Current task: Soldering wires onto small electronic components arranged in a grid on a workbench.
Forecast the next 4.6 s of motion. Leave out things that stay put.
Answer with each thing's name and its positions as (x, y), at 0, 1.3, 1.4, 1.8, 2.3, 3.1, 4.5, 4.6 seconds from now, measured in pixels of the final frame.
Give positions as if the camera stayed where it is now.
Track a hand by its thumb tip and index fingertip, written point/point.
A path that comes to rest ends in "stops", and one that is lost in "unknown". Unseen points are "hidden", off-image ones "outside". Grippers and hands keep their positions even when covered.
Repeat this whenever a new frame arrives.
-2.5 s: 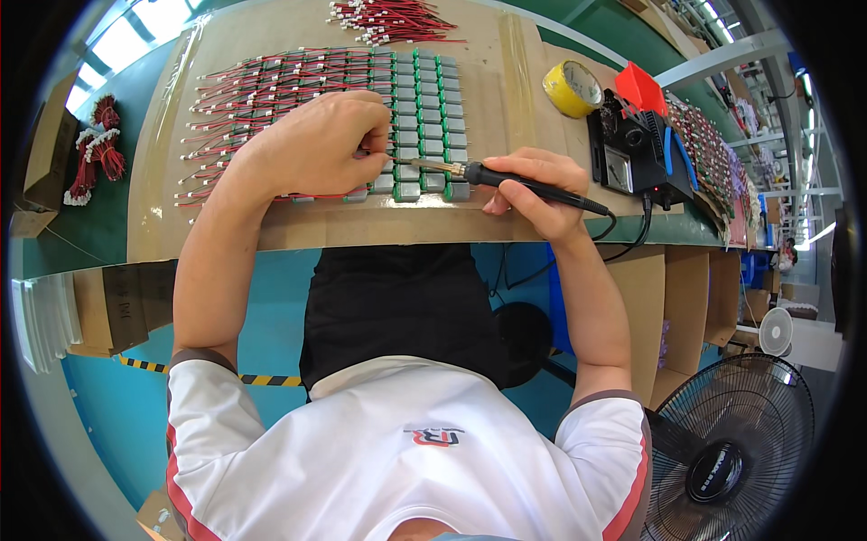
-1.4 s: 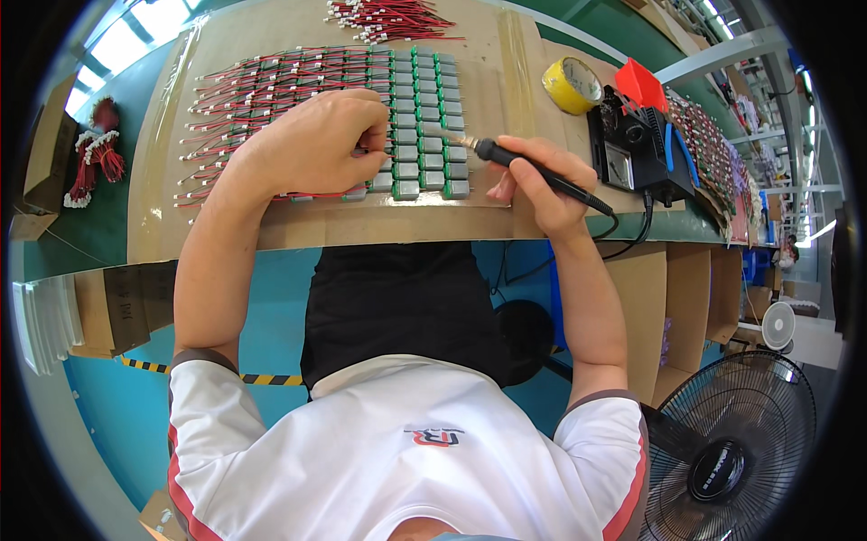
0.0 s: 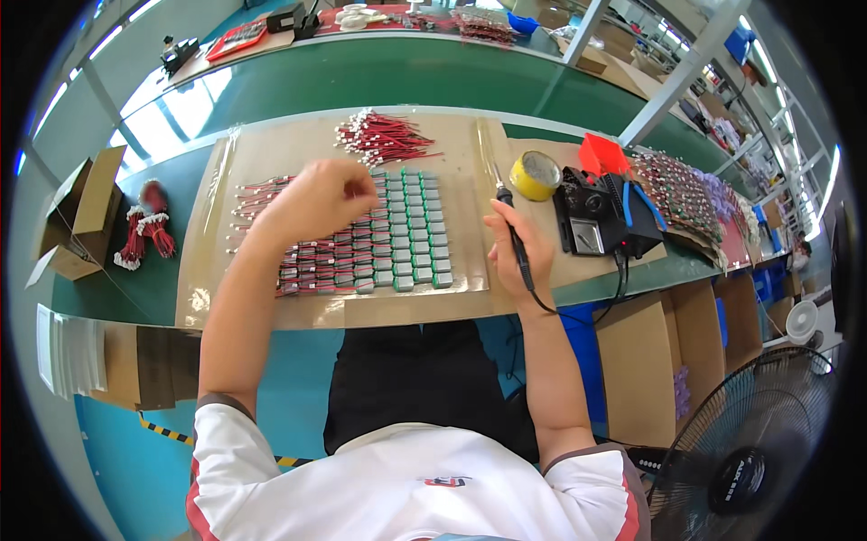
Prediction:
black soldering iron: (512, 227) (510, 228) (507, 228) (484, 236) (452, 241) (485, 254) (475, 262) (475, 262)
red and black wire with white connector: hidden hidden (404, 230) (421, 264) (405, 256) (372, 258) stops
left hand: (372, 204)/(364, 197) (374, 194)/(364, 198) (391, 239)/(382, 241) (396, 275)/(387, 275) (405, 264)/(403, 260) (378, 260)/(370, 258) stops
right hand: (492, 221)/(492, 205) (489, 227)/(488, 212) (484, 235)/(489, 208) (455, 253)/(462, 220) (423, 261)/(423, 229) (487, 250)/(473, 236) (474, 264)/(461, 252) (474, 264)/(461, 252)

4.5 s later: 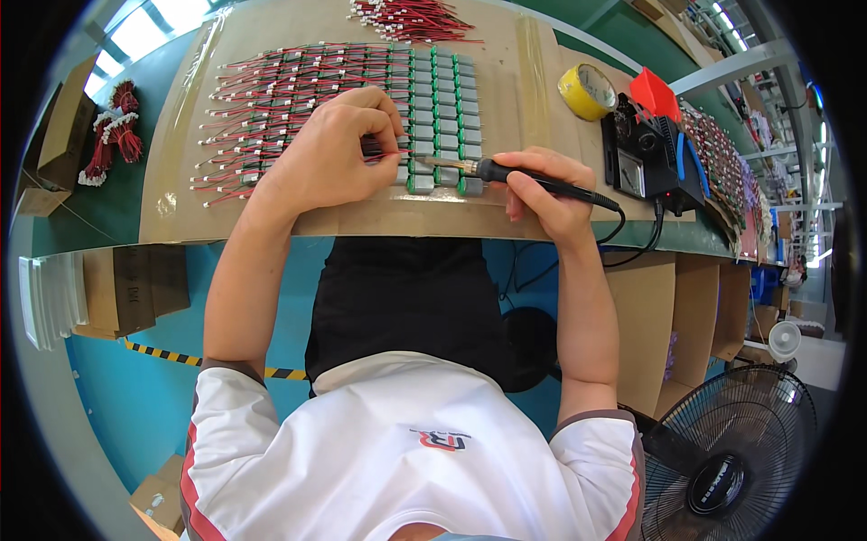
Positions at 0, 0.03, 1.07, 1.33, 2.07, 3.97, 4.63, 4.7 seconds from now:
left hand: (389, 155)/(378, 151) (389, 156)/(378, 150) (389, 156)/(378, 151) (389, 156)/(377, 151) (390, 153)/(394, 138) (384, 168)/(378, 163) stops

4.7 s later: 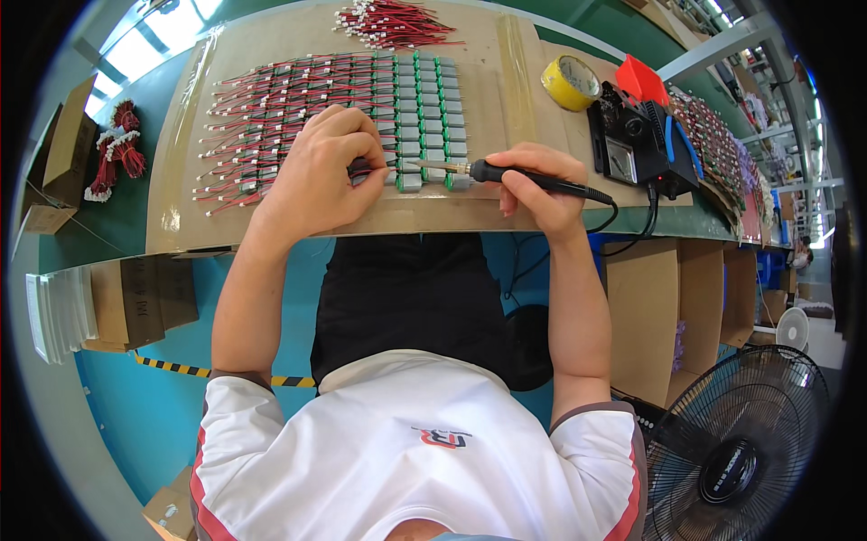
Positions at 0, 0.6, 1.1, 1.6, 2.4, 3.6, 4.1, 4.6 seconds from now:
black soldering iron: (507, 174) (514, 165) (515, 162) (515, 160) (542, 141) (547, 143) (515, 150) (471, 170)
red and black wire with white connector: hidden hidden hidden hidden hidden (382, 48) (427, 192) (418, 185)
left hand: (375, 170)/(368, 165) (375, 170)/(368, 166) (375, 172)/(368, 164) (401, 193)/(401, 179) (370, 39)/(362, 36) (378, 62)/(384, 42) (416, 210)/(417, 175) (403, 185)/(402, 180)
right hand: (507, 177)/(489, 162) (512, 163)/(498, 146) (514, 160)/(500, 143) (517, 159)/(503, 141) (534, 133)/(531, 113) (535, 136)/(535, 115) (475, 167)/(487, 124) (438, 188)/(442, 148)

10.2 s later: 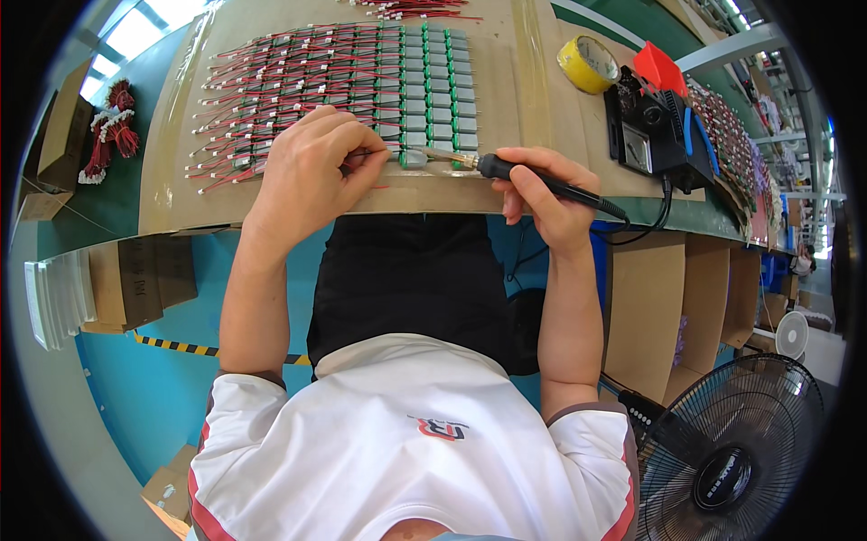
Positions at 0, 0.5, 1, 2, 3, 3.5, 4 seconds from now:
red and black wire with white connector: (366, 154) (366, 155) (366, 175) (372, 164) stops
left hand: (380, 153)/(368, 151) (381, 155)/(370, 153) (369, 185)/(370, 167) (383, 163)/(371, 158) unknown

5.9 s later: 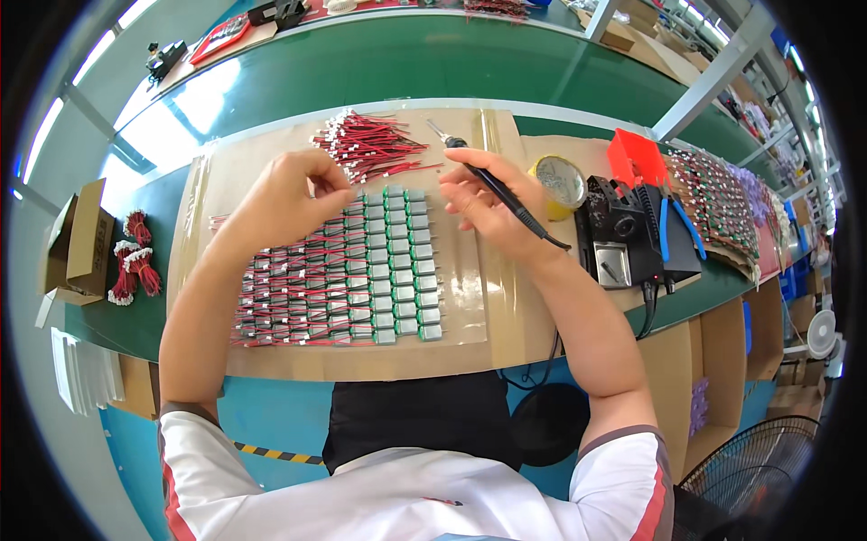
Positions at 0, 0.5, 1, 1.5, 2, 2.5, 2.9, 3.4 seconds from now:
black soldering iron: (489, 179) (476, 187) (486, 179) (483, 185) (477, 195) (468, 192) (488, 178) (483, 186)
red and black wire with white connector: hidden hidden (391, 170) (393, 166) (413, 208) (384, 171) (372, 179) (370, 186)
left hand: (341, 194)/(333, 193) (380, 235)/(371, 230) (346, 180)/(333, 181) (380, 183)/(377, 171) (407, 215)/(403, 213) (377, 175)/(370, 178) (373, 184)/(363, 185) (372, 186)/(363, 188)
right hand: (448, 189)/(446, 156) (439, 204)/(430, 170) (446, 189)/(441, 159) (446, 203)/(440, 161) (440, 210)/(431, 174) (443, 202)/(433, 166) (476, 176)/(463, 155) (474, 180)/(457, 170)

